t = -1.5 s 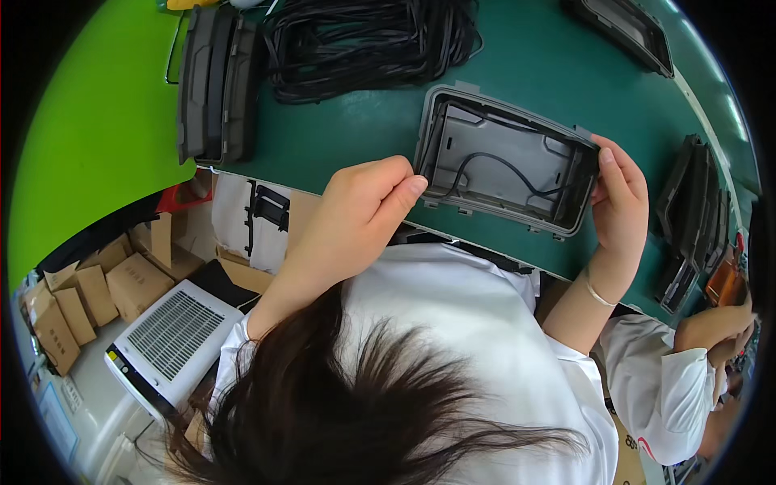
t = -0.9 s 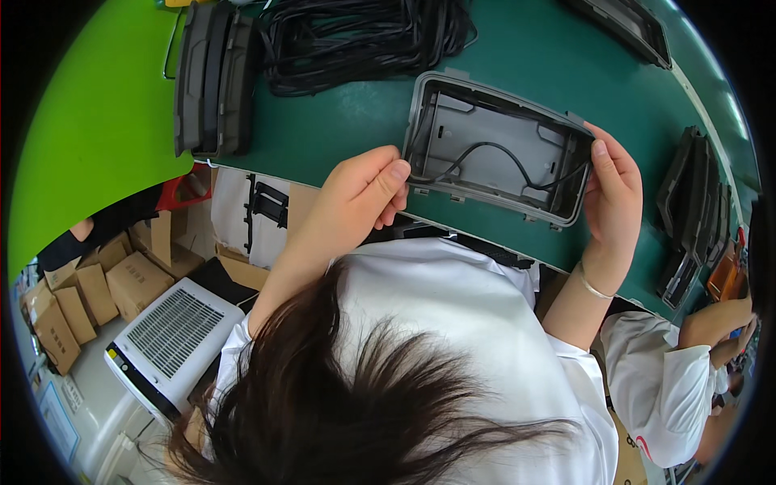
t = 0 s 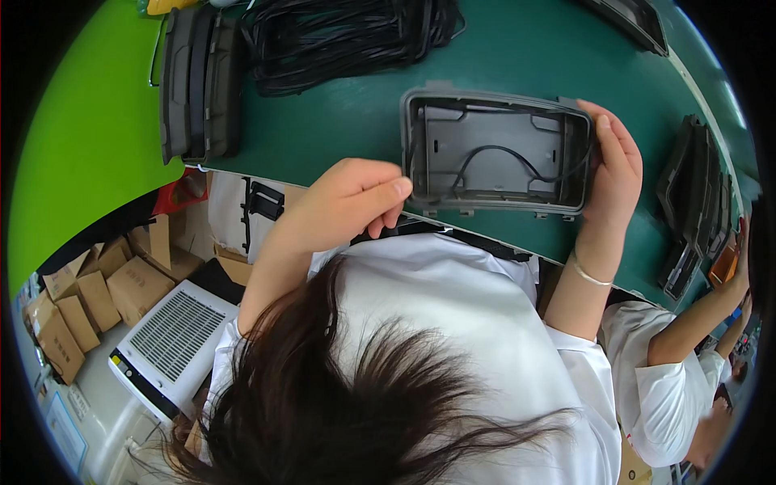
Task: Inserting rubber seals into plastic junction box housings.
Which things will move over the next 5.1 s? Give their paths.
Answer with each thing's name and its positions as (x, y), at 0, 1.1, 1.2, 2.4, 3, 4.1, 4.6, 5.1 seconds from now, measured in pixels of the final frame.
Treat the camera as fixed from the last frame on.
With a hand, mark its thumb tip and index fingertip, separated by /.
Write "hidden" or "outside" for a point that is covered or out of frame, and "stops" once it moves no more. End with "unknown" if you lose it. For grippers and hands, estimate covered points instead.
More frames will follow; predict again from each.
dark gray plastic junction box housing: (497, 153) (503, 169) (503, 170) (496, 161) (508, 173) (507, 167) (513, 154) (516, 142)
black rubber seal loop: (497, 150) (502, 168) (502, 169) (496, 160) (508, 173) (505, 167) (512, 153) (516, 139)
left hand: (408, 186)/(391, 214) (407, 132)/(391, 127) (408, 131)/(391, 127) (418, 156)/(405, 109) (468, 86)/(451, 118) (456, 103)/(429, 140) (466, 111)/(440, 158) (483, 136)/(441, 177)
right hand: (600, 110)/(584, 95) (586, 198)/(593, 206) (587, 198)/(594, 206) (627, 169)/(606, 155) (575, 102)/(557, 91) (578, 120)/(549, 129) (584, 112)/(563, 145) (571, 138)/(562, 169)

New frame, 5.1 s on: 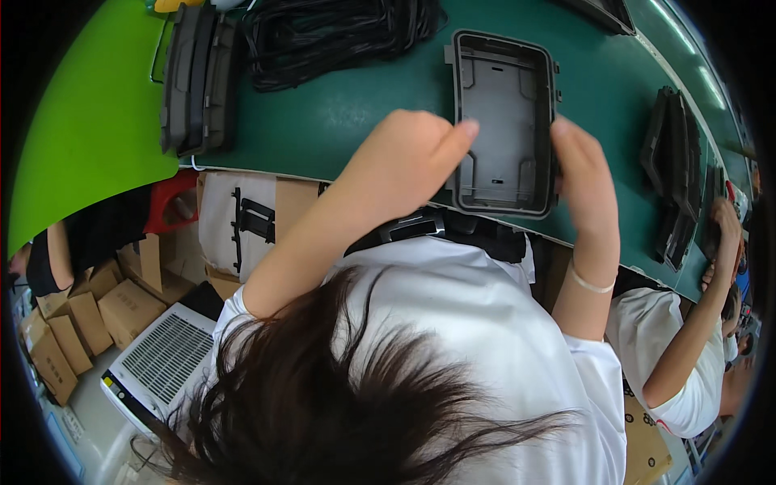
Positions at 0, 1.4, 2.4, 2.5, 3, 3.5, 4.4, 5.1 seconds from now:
dark gray plastic junction box housing: (502, 125) (486, 97) (646, 140) (698, 158) (709, 166) stops
left hand: (470, 121)/(431, 167) (448, 128)/(421, 130) (619, 246)/(671, 138) unknown
right hand: (554, 120)/(550, 153) (573, 142)/(580, 104) (661, 193)/(678, 159) (704, 218)/(715, 196) unknown

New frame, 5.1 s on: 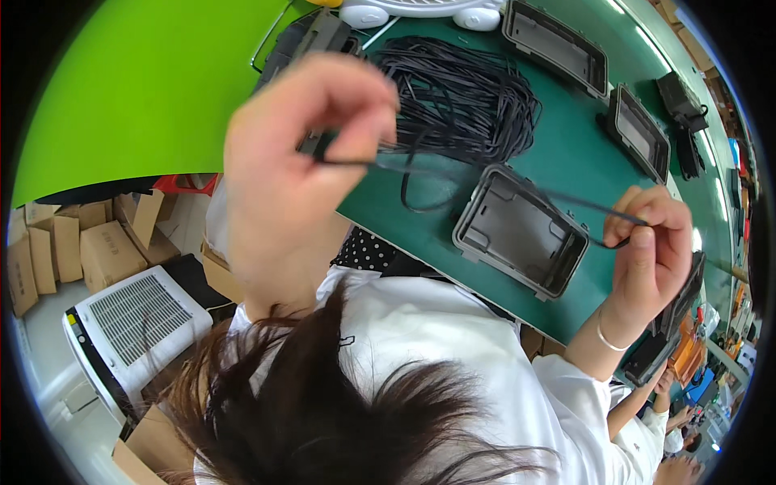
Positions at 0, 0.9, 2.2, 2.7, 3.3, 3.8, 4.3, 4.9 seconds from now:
black rubber seal loop: (485, 184) (507, 228) (507, 234) (510, 234) (518, 232) stops
left hand: (374, 116)/(377, 97) (433, 215)/(422, 225) (434, 227)/(412, 247) (436, 224)/(418, 247) (438, 229)/(419, 252) (443, 234)/(420, 253) (449, 243)/(418, 257) (453, 244)/(426, 261)
right hand: (643, 231)/(642, 215) (583, 238)/(587, 239) (587, 228)/(577, 224) (580, 239)/(581, 225) (596, 236)/(597, 230) (591, 229)/(595, 232) (593, 232)/(597, 235) (595, 224)/(585, 219)

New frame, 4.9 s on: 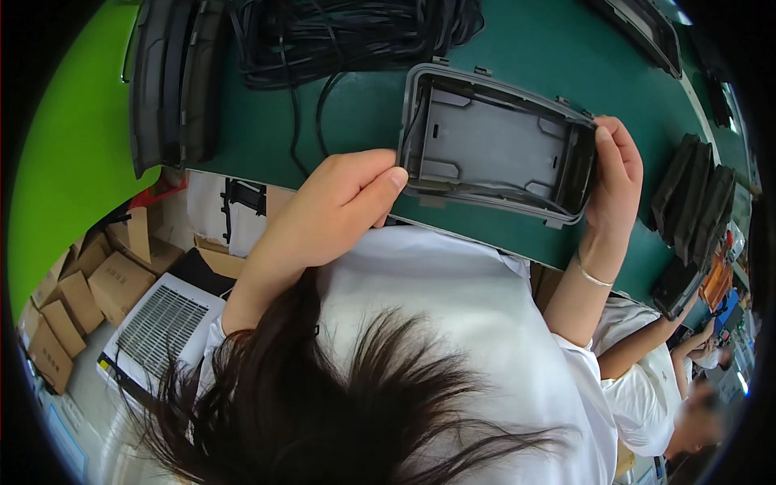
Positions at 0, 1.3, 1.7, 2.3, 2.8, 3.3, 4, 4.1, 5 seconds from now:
dark gray plastic junction box housing: (497, 144) (518, 152) (521, 152) (515, 154) (522, 139) (527, 181) (519, 173) (520, 173) (521, 164)
black rubber seal loop: (497, 147) (518, 152) (521, 152) (515, 154) (522, 139) (527, 181) (519, 173) (520, 173) (521, 164)
left hand: (403, 177)/(374, 206) (414, 119)/(401, 118) (425, 119)/(400, 124) (429, 122)/(416, 153) (449, 127)/(433, 161) (527, 100)/(502, 77) (489, 78)/(455, 106) (489, 77)/(456, 104) (501, 122)/(452, 153)
right hand: (599, 124)/(585, 117) (609, 178)/(612, 179) (608, 174)/(609, 178) (614, 166)/(599, 156) (612, 134)/(599, 112) (619, 132)/(590, 108) (584, 102)/(561, 86) (584, 101)/(559, 84) (597, 128)/(581, 108)

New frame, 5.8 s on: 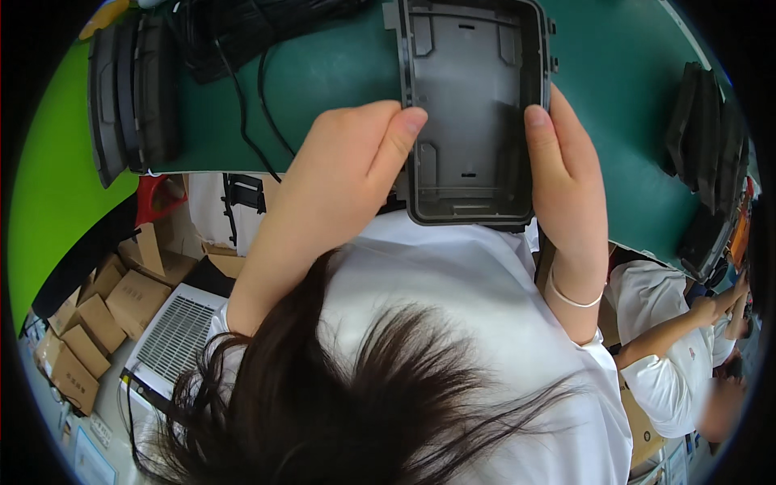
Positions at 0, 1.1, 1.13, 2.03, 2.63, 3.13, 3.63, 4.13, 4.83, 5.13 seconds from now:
dark gray plastic junction box housing: (473, 109) (480, 89) (478, 87) (478, 79) (430, 60) (739, 166) (729, 159) stops
black rubber seal loop: (473, 109) (479, 87) (477, 86) (478, 78) hidden hidden hidden hidden hidden hidden
black rubber seal loop: (255, 103) (255, 103) (255, 103) (255, 103) (255, 103) (255, 103) (255, 103) (255, 103) (270, 108) (256, 96)
left hand: (424, 114)/(386, 156) (444, 131)/(403, 161) (440, 131)/(400, 161) (436, 128)/(402, 154) (420, 106)/(419, 20) (413, 81)/(401, 10) (421, 107)/(429, 74) (401, 86)/(393, 32) (267, 122)/(249, 120) (238, 115)/(230, 108)
right hand: (535, 108)/(517, 85) (562, 106)/(534, 80) (563, 109)/(532, 83) (549, 137)/(555, 91) (497, 101)/(508, 31) unknown

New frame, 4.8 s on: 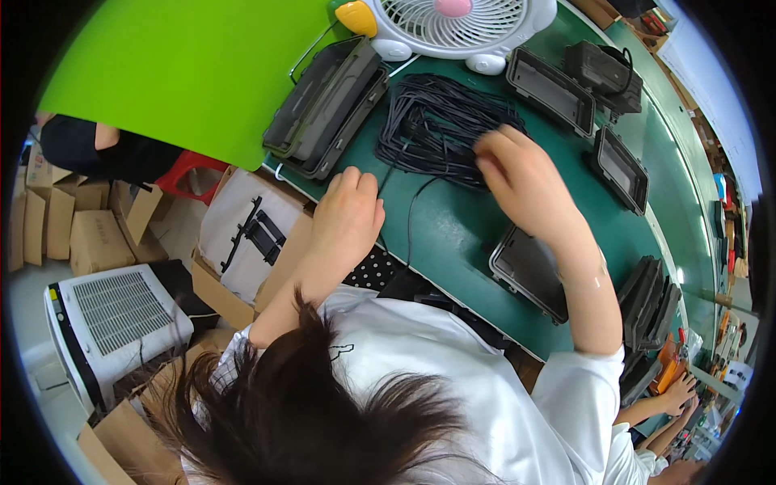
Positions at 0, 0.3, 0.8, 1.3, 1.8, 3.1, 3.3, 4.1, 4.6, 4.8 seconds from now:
dark gray plastic junction box housing: (531, 272) (531, 272) (531, 272) (531, 272) (529, 266) (515, 275) (527, 271) (527, 285) stops
black rubber seal loop: (400, 200) (411, 190) (539, 256) (533, 268) (528, 266) (514, 278) (528, 274) (528, 286) stops
left hand: (380, 204)/(371, 193) (383, 189)/(381, 179) (517, 211)/(524, 188) (467, 255)/(452, 256) (469, 262)/(449, 270) (480, 266)/(462, 251) (489, 254)/(496, 223) (474, 262)/(474, 251) (467, 262)/(450, 263) (471, 267)/(448, 279)
right hand: (487, 166)/(489, 158) (462, 123)/(462, 120) (582, 294)/(584, 295) (584, 287)/(585, 287) (586, 275)/(582, 268) (582, 281)/(579, 279) (569, 295)/(575, 287) (575, 303)/(579, 303) (575, 302)/(575, 298) (576, 301)/(574, 295)

